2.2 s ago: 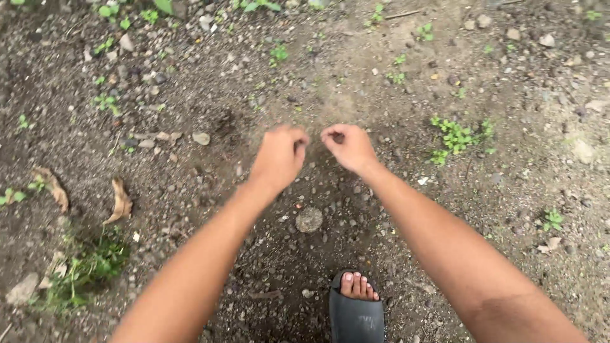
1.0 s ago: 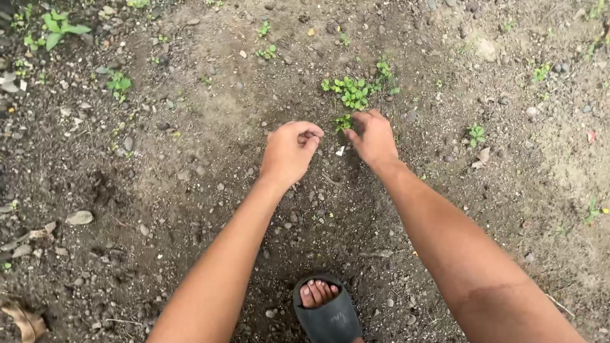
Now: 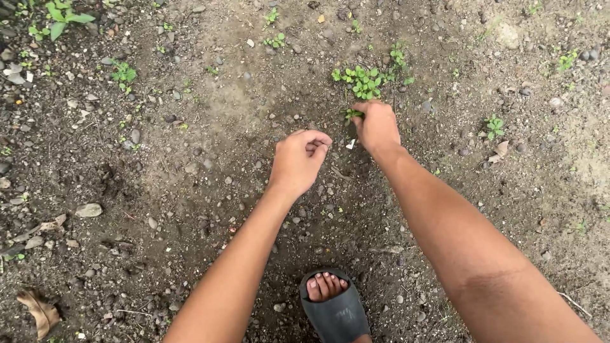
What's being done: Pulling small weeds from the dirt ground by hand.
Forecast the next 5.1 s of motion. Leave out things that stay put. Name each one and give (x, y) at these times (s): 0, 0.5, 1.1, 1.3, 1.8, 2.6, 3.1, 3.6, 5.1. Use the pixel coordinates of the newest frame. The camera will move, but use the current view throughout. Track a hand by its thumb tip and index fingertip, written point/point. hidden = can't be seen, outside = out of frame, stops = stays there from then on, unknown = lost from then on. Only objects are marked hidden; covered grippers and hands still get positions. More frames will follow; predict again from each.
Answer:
bunch of small green weeds: (353, 114) (367, 104) (401, 99) (439, 119) (506, 152) (493, 146) (509, 145) (506, 141) (504, 147)
left hand: (324, 147)/(329, 141) (325, 151)/(329, 145) (338, 143)/(341, 137) (374, 150)/(377, 145) (458, 165)/(462, 162) (455, 167)/(460, 165) (445, 168)/(450, 166) (425, 156)/(430, 153) (423, 150)/(428, 148)
right hand: (356, 120)/(353, 106) (365, 109)/(363, 104) (394, 99)/(399, 95) (431, 116)/(436, 115) (505, 150)/(509, 148) (491, 150)/(495, 148) (501, 142)/(503, 138) (492, 142)/(518, 136) (503, 150)/(508, 146)

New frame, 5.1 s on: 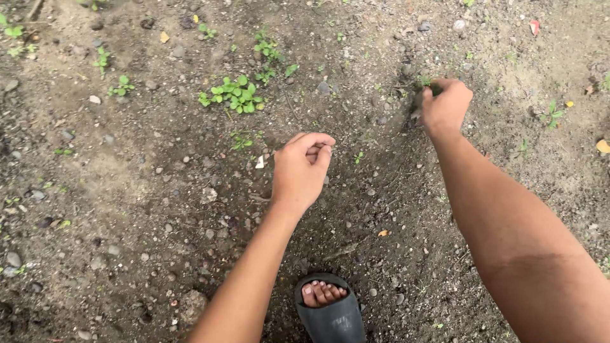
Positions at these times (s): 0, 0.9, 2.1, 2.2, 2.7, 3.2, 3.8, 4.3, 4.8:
bunch of small green weeds: (427, 86) (429, 75) (239, 125) (239, 127) (254, 117) (265, 120) (276, 108) (259, 112) (206, 117)
left hand: (327, 147)/(332, 141) (352, 146)/(357, 141) (228, 178)/(232, 171) (229, 178)/(232, 170) (229, 179)/(232, 171) (232, 175)/(235, 167) (232, 177)/(236, 170) (230, 177)/(234, 170) (185, 186)/(187, 176)
right hand: (427, 90)/(431, 83) (422, 77)/(427, 71) (253, 127)/(237, 116) (253, 125)/(239, 117) (255, 121)/(256, 115) (265, 120)/(265, 114) (273, 112)/(274, 103) (264, 113)/(264, 107) (201, 119)/(203, 108)

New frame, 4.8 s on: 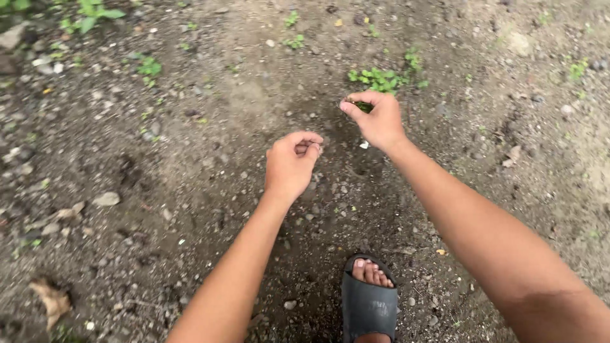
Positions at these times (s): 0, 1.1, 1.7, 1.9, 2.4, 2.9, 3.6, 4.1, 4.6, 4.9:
bunch of small green weeds: (359, 104) outside outside (3, 342) outside outside hidden hidden hidden hidden
left hand: (315, 146)/(319, 141) outside outside outside outside/(27, 341) (24, 310)/(14, 298) (203, 266)/(214, 256) (320, 126)/(325, 121) (335, 114)/(340, 110) (342, 113)/(347, 111)
right hand: (344, 106)/(347, 100) (53, 312)/(51, 300) (16, 337)/(14, 317) (33, 314)/(23, 311) (33, 313)/(30, 309) (96, 238)/(111, 227) (338, 101)/(335, 96) (396, 92)/(401, 75) (395, 78)/(408, 65) (389, 73)/(394, 67)

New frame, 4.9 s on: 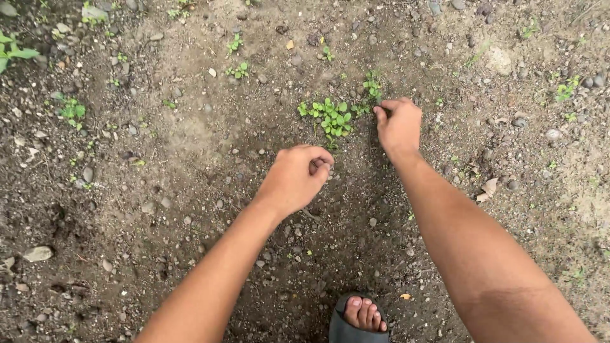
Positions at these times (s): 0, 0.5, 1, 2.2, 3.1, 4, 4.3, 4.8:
thin small-leaved weed sprigs: (373, 87) (373, 87) (378, 77) (394, 85) (383, 85) (381, 91) (404, 97) (362, 91)
left hand: (325, 167)/(330, 162) (329, 175)/(332, 170) (354, 200)/(358, 193) (355, 206)/(361, 200) (350, 201)/(355, 197) (343, 175)/(349, 171) (339, 146)/(344, 142) (314, 128)/(312, 92)
right hand: (376, 110)/(382, 103) (388, 101)/(391, 97) (372, 85)/(380, 69) (389, 88)/(396, 82) (389, 82)/(389, 80) (391, 100)/(386, 92) (401, 102)/(408, 97) (367, 97)/(362, 85)

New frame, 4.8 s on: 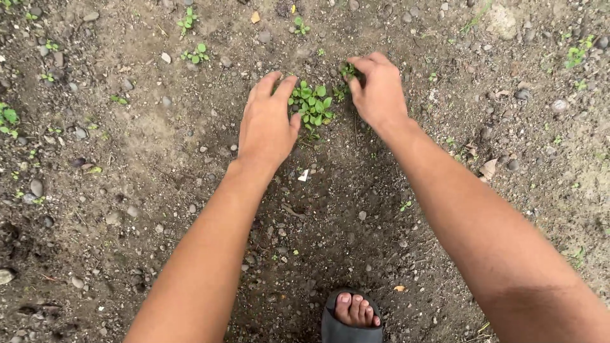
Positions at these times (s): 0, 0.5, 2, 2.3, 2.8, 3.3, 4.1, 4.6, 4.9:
thin small-leaved weed sprigs: (348, 71) (342, 98) (357, 119) (321, 140) (322, 139) (267, 184) outside outside outside
round-leaved weed sprig: (291, 95) (291, 97) hidden (283, 167) (269, 181) (204, 208) outside outside outside
left hand: (297, 117)/(292, 75) (271, 99)/(274, 95) (277, 147)/(271, 152) (283, 166)/(281, 164) (273, 178)/(272, 173) (225, 205)/(224, 189) outside outside outside
right hand: (354, 76)/(348, 63) (339, 100)/(335, 94) (354, 127)/(346, 117) (327, 143)/(313, 122) (331, 136)/(318, 128) (275, 168)/(274, 155) outside outside outside

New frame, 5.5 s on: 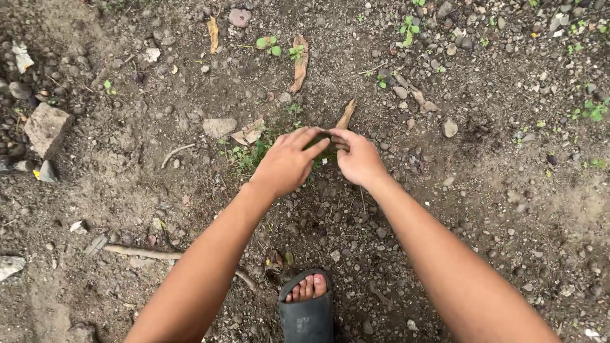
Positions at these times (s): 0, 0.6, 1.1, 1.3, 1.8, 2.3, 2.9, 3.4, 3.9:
thin small-leaved weed sprigs: (326, 148) (330, 150) (320, 147) (314, 140) (294, 137) hidden hidden hidden hidden
left hand: (309, 161)/(323, 139) (314, 163)/(323, 152) (313, 161)/(331, 142) (304, 154)/(305, 148) (369, 149)/(356, 151) (508, 239)/(517, 234) outside outside outside
right hand: (341, 152)/(330, 132) (349, 152)/(344, 140) (351, 158)/(346, 146) (358, 154)/(353, 141) (387, 164)/(390, 162) (548, 295)/(533, 262) outside outside outside

